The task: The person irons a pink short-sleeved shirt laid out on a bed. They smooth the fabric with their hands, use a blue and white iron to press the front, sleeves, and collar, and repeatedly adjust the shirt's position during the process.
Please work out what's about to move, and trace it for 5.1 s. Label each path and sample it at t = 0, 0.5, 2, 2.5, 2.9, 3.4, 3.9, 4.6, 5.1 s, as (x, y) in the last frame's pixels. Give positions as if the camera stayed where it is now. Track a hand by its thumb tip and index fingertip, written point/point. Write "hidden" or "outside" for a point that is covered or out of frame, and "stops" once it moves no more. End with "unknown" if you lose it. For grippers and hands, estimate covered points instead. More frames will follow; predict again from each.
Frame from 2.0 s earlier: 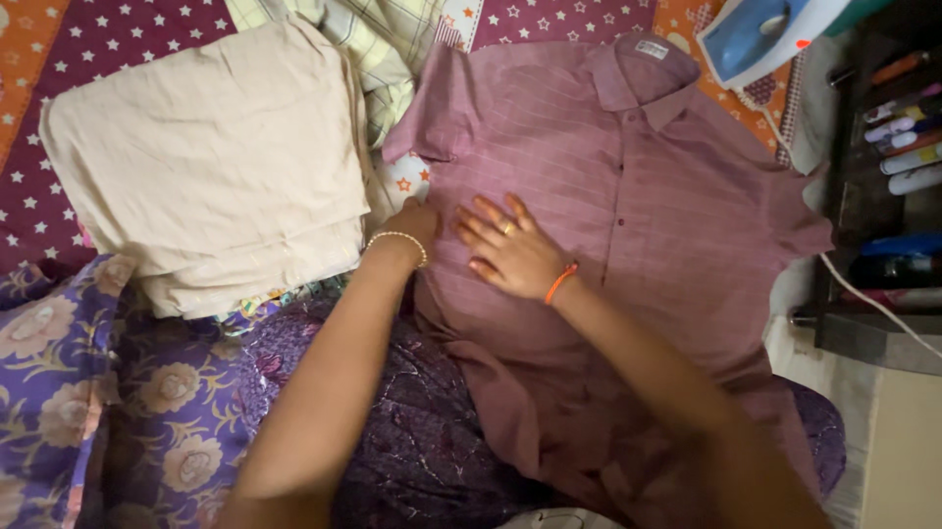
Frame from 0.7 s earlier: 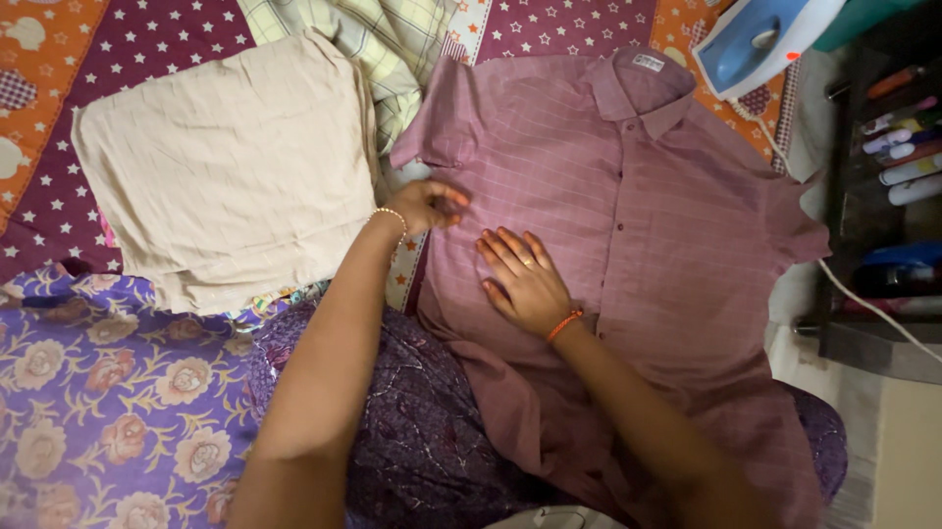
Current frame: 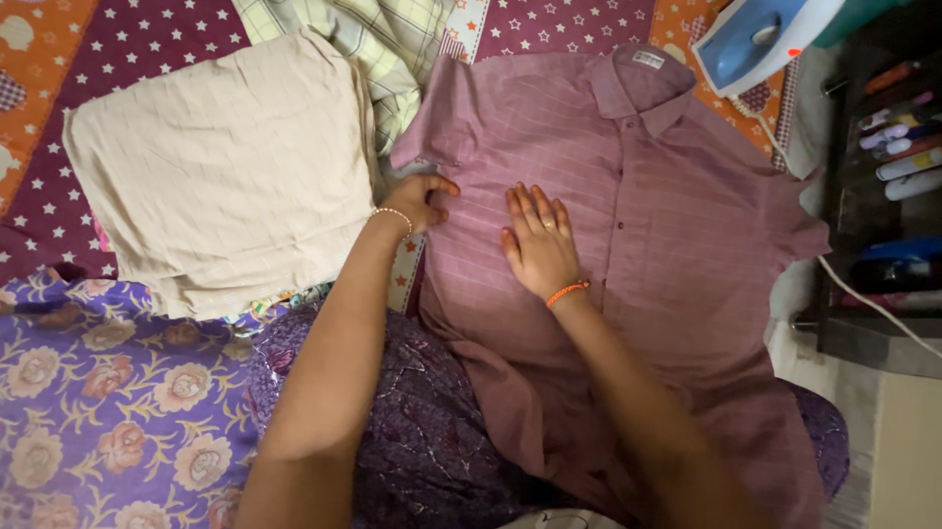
left hand: (446, 220)/(454, 195) (443, 198)/(445, 189) (488, 232)/(475, 232) (480, 236)/(438, 212) (474, 238)/(450, 227) (460, 225)/(437, 211) (462, 224)/(440, 209) (454, 222)/(437, 212) (457, 233)/(433, 224)
right hand: (505, 231)/(512, 189) (447, 319)/(440, 278) (526, 254)/(533, 228) (512, 257)/(506, 241) (527, 252)/(521, 235) (625, 271)/(612, 254) (612, 263)/(615, 242) (604, 296)/(597, 273) (537, 256)/(531, 236)

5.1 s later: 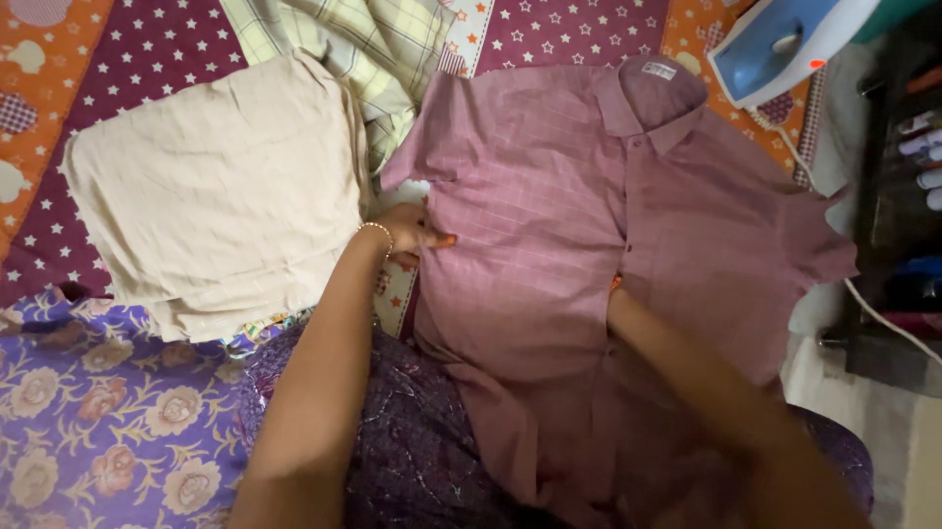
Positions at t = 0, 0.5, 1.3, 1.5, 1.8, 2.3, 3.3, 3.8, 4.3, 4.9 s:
left hand: (456, 242)/(434, 233) (450, 220)/(432, 216) (444, 244)/(424, 200) (448, 246)/(421, 205) (461, 268)/(405, 199) (434, 292)/(441, 264) (429, 216)/(426, 231) (440, 225)/(420, 218) (453, 232)/(418, 217) (459, 234)/(445, 201)
right hand: (538, 264)/(532, 244) (540, 260)/(534, 243) (597, 301)/(587, 295) (617, 312)/(605, 306) (670, 323)/(644, 310) (641, 326)/(648, 307) (793, 322)/(769, 317) (788, 315)/(770, 314) (782, 318)/(761, 312) (764, 315)/(775, 295)

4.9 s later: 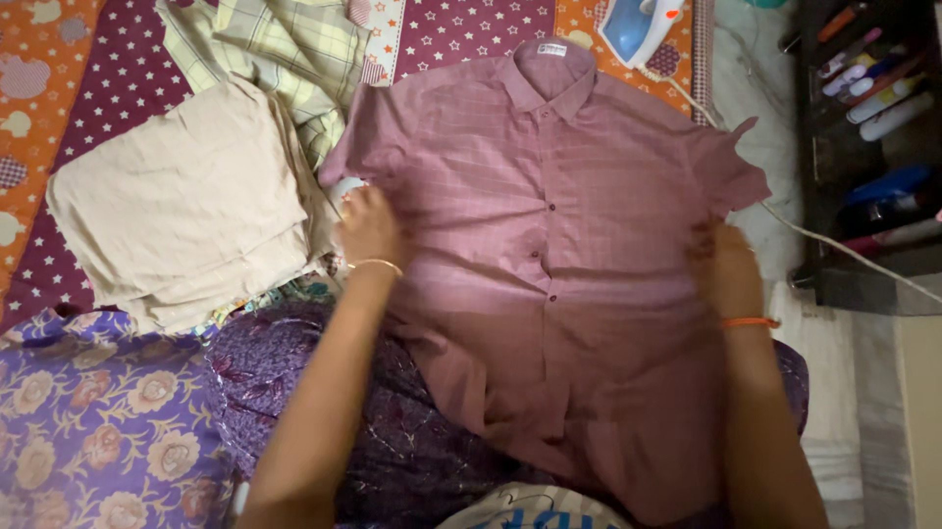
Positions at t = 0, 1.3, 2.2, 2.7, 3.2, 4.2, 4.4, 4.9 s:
left hand: (397, 217)/(379, 190) (546, 295)/(559, 283) (452, 214)/(459, 180) (499, 208)/(498, 161) (507, 202)/(491, 154) (542, 366)/(570, 315) (532, 390)/(576, 360) (512, 394)/(537, 361)
right hand: (691, 250)/(697, 229) (565, 292)/(569, 277) (523, 307)/(512, 272) (535, 116)/(546, 89) (534, 112)/(544, 72) (597, 327)/(604, 280) (642, 334)/(690, 298) (595, 340)/(601, 295)

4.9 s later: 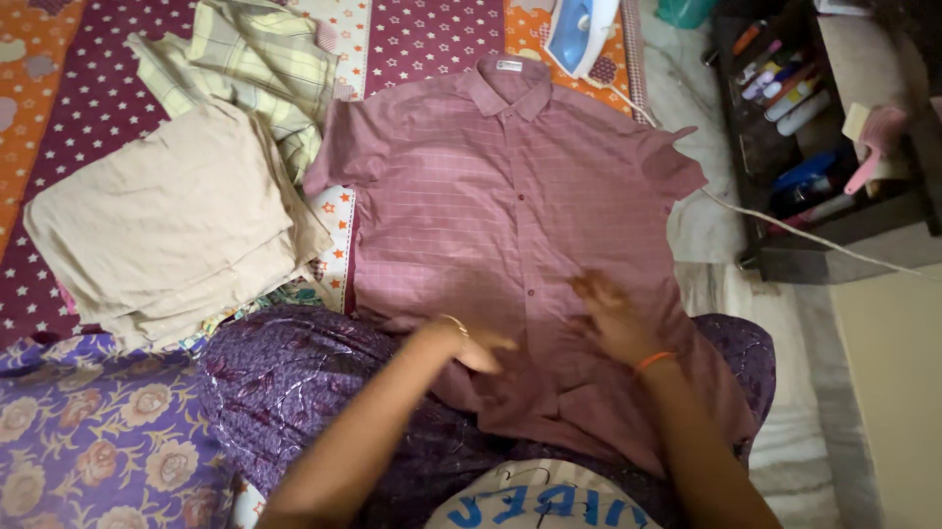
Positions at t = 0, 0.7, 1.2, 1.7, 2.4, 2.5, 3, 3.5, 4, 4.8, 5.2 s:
left hand: (498, 379)/(519, 347) (379, 260)/(378, 245) (382, 215)/(369, 191) (358, 197)/(342, 170) (369, 220)/(374, 190) (374, 238)/(377, 210) (363, 271)/(380, 260) (364, 230)/(360, 223) (442, 265)/(451, 247) (440, 262)/(453, 252) (431, 198)/(419, 167)
right hand: (570, 320)/(572, 277) (434, 356)/(418, 350) (410, 316)/(388, 287) (435, 182)/(443, 143) (438, 169)/(431, 134) (438, 208)/(423, 173) (435, 313)/(406, 291) (443, 337)/(420, 328) (478, 246)/(457, 234) (414, 273)/(404, 257) (436, 196)/(448, 162)

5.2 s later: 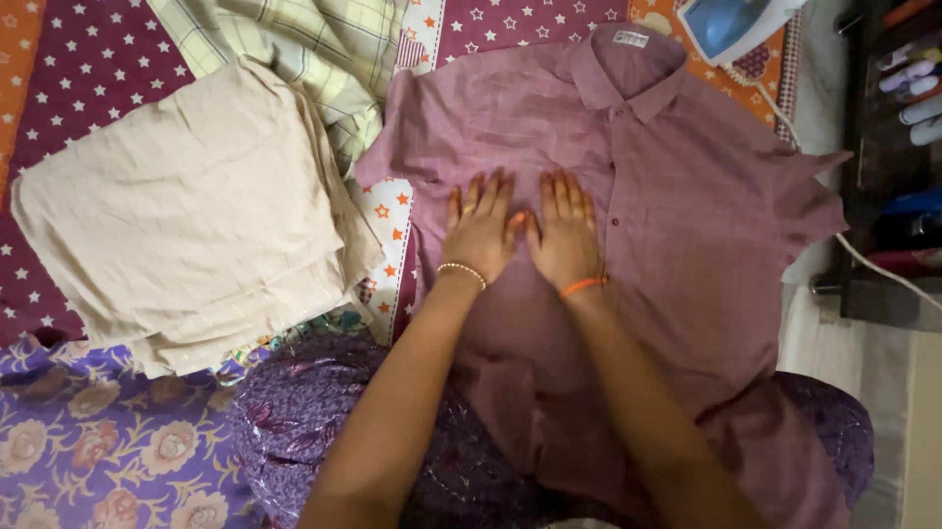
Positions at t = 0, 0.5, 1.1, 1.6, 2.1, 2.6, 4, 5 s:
pink short-sleeved shirt: (602, 282) (602, 282) (598, 271) (602, 280) (597, 284) (597, 284) (589, 270) (576, 275)
left hand: (521, 219)/(512, 175) (512, 173)/(510, 130) (586, 78)/(575, 50) (568, 76)/(550, 54) (519, 29)/(505, 33) (571, 198)/(554, 149) (642, 158)/(656, 117) (657, 138)/(670, 94)
right hand: (525, 214)/(546, 174) (528, 213)/(550, 174) (527, 221)/(542, 178) (509, 176)/(532, 126) (494, 123)/(520, 77) (514, 189)/(533, 145) (748, 120)/(747, 110) (772, 132)/(779, 126)

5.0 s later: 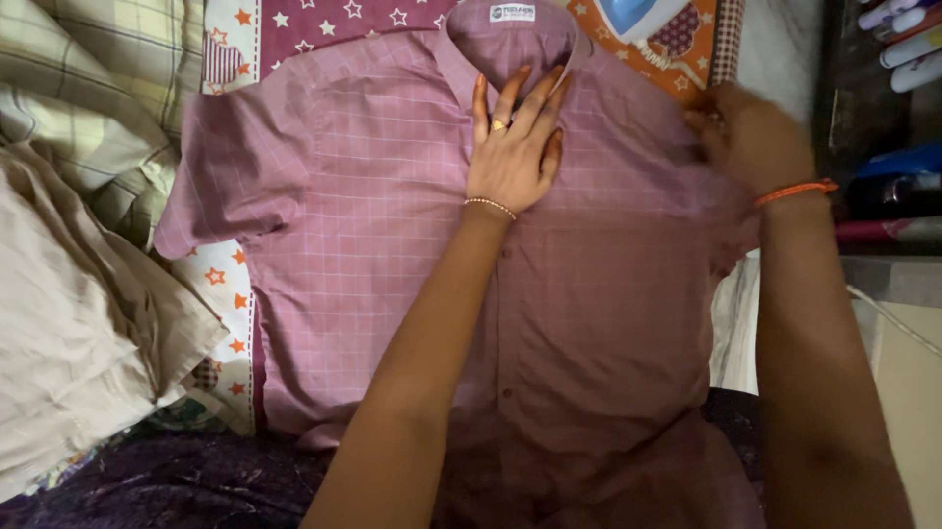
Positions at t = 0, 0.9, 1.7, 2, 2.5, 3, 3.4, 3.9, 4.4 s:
pink short-sleeved shirt: (500, 288) (500, 290) (494, 283) (506, 300) (506, 300) (506, 300) (524, 299) (529, 294) (534, 292)
blue and white iron: (639, 15) (639, 15) (639, 15) (639, 15) (639, 15) (639, 15) (639, 15) outside (426, 421)
left hand: (554, 136)/(562, 79) (558, 135)/(561, 74) (557, 124)/(558, 54) (597, 273)/(613, 229) (586, 430)/(620, 376) (309, 358)/(244, 299) (298, 302)/(235, 246) (304, 334)/(291, 316) (300, 353)/(281, 312)
right hand: (699, 113)/(708, 101) (683, 97)/(706, 82) (765, 168)/(802, 139) (606, 306)/(608, 262) (637, 353)/(687, 301) (625, 303)/(660, 255) (711, 3)/outside outside (427, 426)/(401, 360)

